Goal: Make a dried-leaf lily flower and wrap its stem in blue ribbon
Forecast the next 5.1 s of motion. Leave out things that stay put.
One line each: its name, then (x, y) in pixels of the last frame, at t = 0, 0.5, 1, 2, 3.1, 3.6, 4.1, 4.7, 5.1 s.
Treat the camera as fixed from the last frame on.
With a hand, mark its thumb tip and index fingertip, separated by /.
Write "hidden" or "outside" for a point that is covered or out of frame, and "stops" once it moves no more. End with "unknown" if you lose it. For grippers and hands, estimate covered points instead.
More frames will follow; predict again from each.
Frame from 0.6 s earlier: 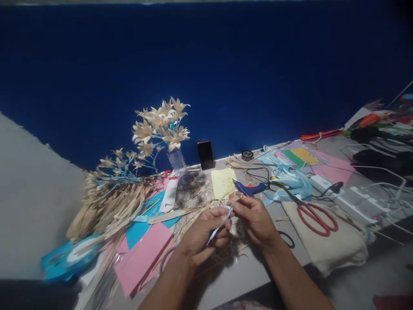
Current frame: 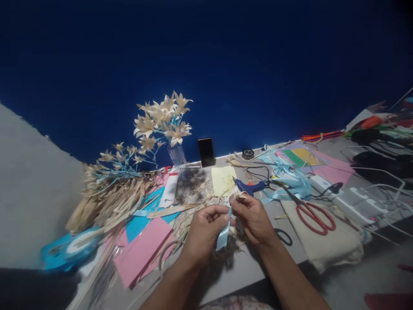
dried-leaf flower with blue ribbon stem: (230, 211) (231, 217) (226, 212) (212, 181) (218, 181) (219, 181) (217, 180) (230, 193) (232, 205)
blue hot glue gun: (247, 188) (247, 188) (247, 188) (242, 182) (238, 189) (238, 189) (246, 181) (250, 181) (250, 181)
left hand: (235, 216)/(231, 214) (233, 217)/(230, 219) (231, 218)/(226, 218) (214, 182)/(208, 185) (221, 182)/(217, 185) (221, 183)/(217, 186) (219, 183)/(216, 187) (232, 196)/(228, 199) (235, 214)/(234, 216)
right hand: (230, 202)/(233, 205) (230, 207)/(231, 207) (223, 202)/(230, 208) (254, 188)/(244, 179) (243, 194)/(238, 194) (242, 193)/(239, 194) (254, 182)/(250, 180) (230, 187)/(231, 188) (233, 197)/(234, 198)

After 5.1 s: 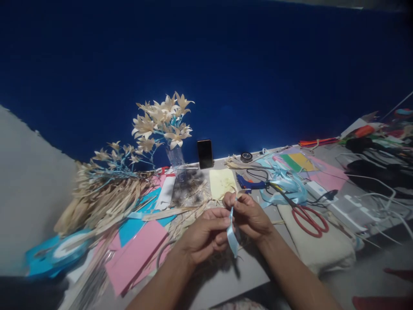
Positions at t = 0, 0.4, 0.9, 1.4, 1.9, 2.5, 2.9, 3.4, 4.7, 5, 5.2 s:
dried-leaf flower with blue ribbon stem: (232, 212) (226, 211) (230, 216) (232, 216) (225, 210) (224, 210) (223, 219) (220, 217) (211, 172) (217, 174) (220, 175)
blue hot glue gun: (248, 184) (248, 184) (248, 184) (248, 184) (248, 184) (248, 184) (248, 184) (248, 184) (244, 178) (237, 193) (237, 194)
left hand: (235, 221)/(233, 223) (229, 216)/(226, 217) (233, 225)/(227, 225) (234, 229)/(232, 228) (225, 218)/(220, 222) (223, 217)/(219, 220) (224, 228)/(219, 231) (221, 219)/(215, 225) (212, 179)/(208, 178) (220, 176)/(216, 180) (221, 177)/(218, 182)
right hand: (233, 203)/(233, 204) (227, 207)/(228, 205) (237, 208)/(231, 206) (236, 208)/(235, 210) (220, 213)/(223, 215) (224, 209)/(227, 211) (226, 212)/(225, 214) (218, 216)/(219, 221) (253, 184)/(246, 176) (245, 197)/(239, 192) (244, 198)/(238, 194)

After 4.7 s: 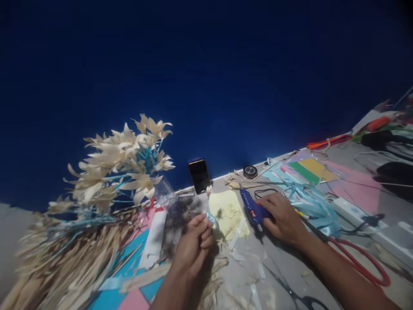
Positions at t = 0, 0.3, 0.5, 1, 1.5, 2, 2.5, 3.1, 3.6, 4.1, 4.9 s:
dried-leaf flower with blue ribbon stem: (209, 209) (217, 211) (221, 212) (222, 214) (222, 215) (222, 215) (223, 216) (222, 215) (231, 220) (242, 229) (245, 229)
blue hot glue gun: (254, 208) (248, 234) (248, 237) (248, 240) (249, 240) (250, 239) (251, 238) (254, 218) (251, 221) (243, 212) (243, 212)
left hand: (211, 220)/(206, 219) (220, 217)/(217, 218) (223, 218)/(220, 221) (225, 222)/(223, 226) (226, 222)/(224, 227) (226, 223)/(223, 230) (227, 224)/(223, 231) (225, 222)/(221, 227) (233, 229)/(229, 235) (238, 239)/(235, 240) (244, 236)/(238, 241)
right hand: (265, 215)/(255, 203) (259, 239)/(249, 231) (258, 242)/(249, 236) (258, 243)/(251, 239) (258, 242)/(252, 239) (259, 241)/(253, 239) (260, 241)/(253, 238) (272, 220)/(257, 209) (262, 219)/(255, 217) (239, 225)/(242, 224) (248, 230)/(245, 224)

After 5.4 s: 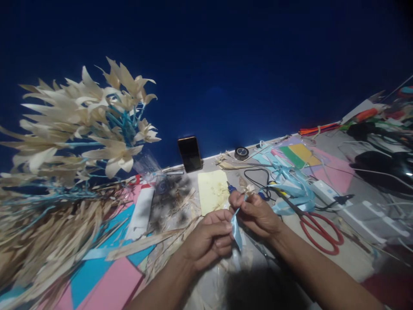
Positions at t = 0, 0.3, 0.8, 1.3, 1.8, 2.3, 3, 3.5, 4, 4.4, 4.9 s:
dried-leaf flower with blue ribbon stem: (237, 211) (235, 208) (237, 211) (235, 207) (238, 208) (233, 205) (234, 200) (232, 204) (237, 205) (235, 202) (232, 202)
left hand: (235, 227)/(232, 226) (236, 221)/(228, 221) (238, 225)/(233, 227) (235, 216)/(232, 223) (234, 218)/(231, 221) (232, 214)/(227, 218) (228, 208)/(224, 215) (234, 214)/(225, 215) (234, 218)/(234, 225) (233, 213)/(229, 221) (231, 213)/(225, 221)
right hand: (243, 206)/(239, 205) (234, 205)/(237, 208) (239, 206)/(239, 207) (239, 211)/(234, 204) (241, 210)/(235, 206) (233, 209)/(228, 205) (229, 205)/(228, 202) (227, 205)/(231, 210) (233, 207)/(234, 210) (231, 207)/(233, 208) (227, 208)/(226, 209)

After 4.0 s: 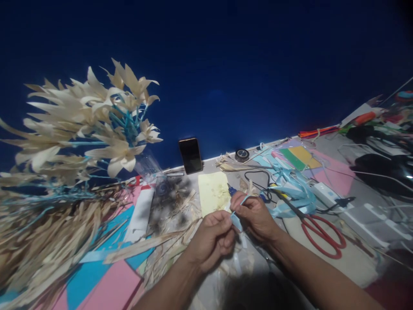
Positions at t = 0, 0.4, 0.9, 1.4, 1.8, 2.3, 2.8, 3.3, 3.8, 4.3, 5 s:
dried-leaf flower with blue ribbon stem: (239, 207) (236, 204) (233, 204) (239, 208) (235, 204) (234, 207) (237, 206) (234, 205) (235, 202) (235, 204) (224, 203)
left hand: (235, 219)/(235, 227) (234, 215)/(230, 223) (232, 214)/(226, 223) (235, 224)/(231, 225) (233, 217)/(230, 223) (236, 225)/(230, 224) (237, 222)/(231, 217) (234, 214)/(233, 225) (229, 213)/(228, 220) (232, 214)/(231, 221) (223, 209)/(224, 212)
right hand: (234, 208)/(235, 212) (233, 208)/(235, 210) (229, 209)/(227, 210) (234, 210)/(232, 214) (228, 211)/(233, 218) (230, 212)/(231, 217) (230, 210)/(230, 215) (230, 208)/(231, 216) (229, 207)/(229, 206) (229, 209)/(231, 210) (224, 212)/(229, 221)

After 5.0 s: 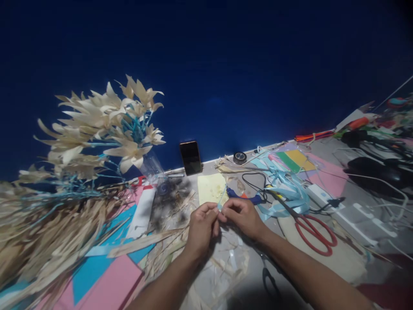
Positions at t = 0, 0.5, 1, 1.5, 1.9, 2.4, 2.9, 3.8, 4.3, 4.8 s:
dried-leaf flower with blue ribbon stem: (221, 201) (222, 201) (216, 193) (207, 192) (201, 189) (203, 189) (205, 191) stops
blue hot glue gun: (240, 196) (240, 196) (240, 196) (239, 203) (241, 192) (223, 213) (222, 214) (224, 212) (225, 209) (227, 206)
left hand: (220, 206)/(222, 210) (219, 207)/(218, 212) (213, 204)/(213, 212) (204, 201)/(204, 205) (200, 197)/(199, 202) (203, 196)/(199, 201) (204, 196)/(201, 201) (205, 197)/(203, 202) (205, 199)/(202, 203) (204, 200)/(202, 204)
right hand: (221, 209)/(225, 218) (221, 210)/(222, 221) (227, 208)/(222, 209) (249, 207)/(243, 199) (250, 198)/(242, 187) (234, 222)/(223, 212) (234, 221)/(223, 215) (234, 220)/(226, 216) (238, 219)/(229, 216) (239, 216)/(231, 213)

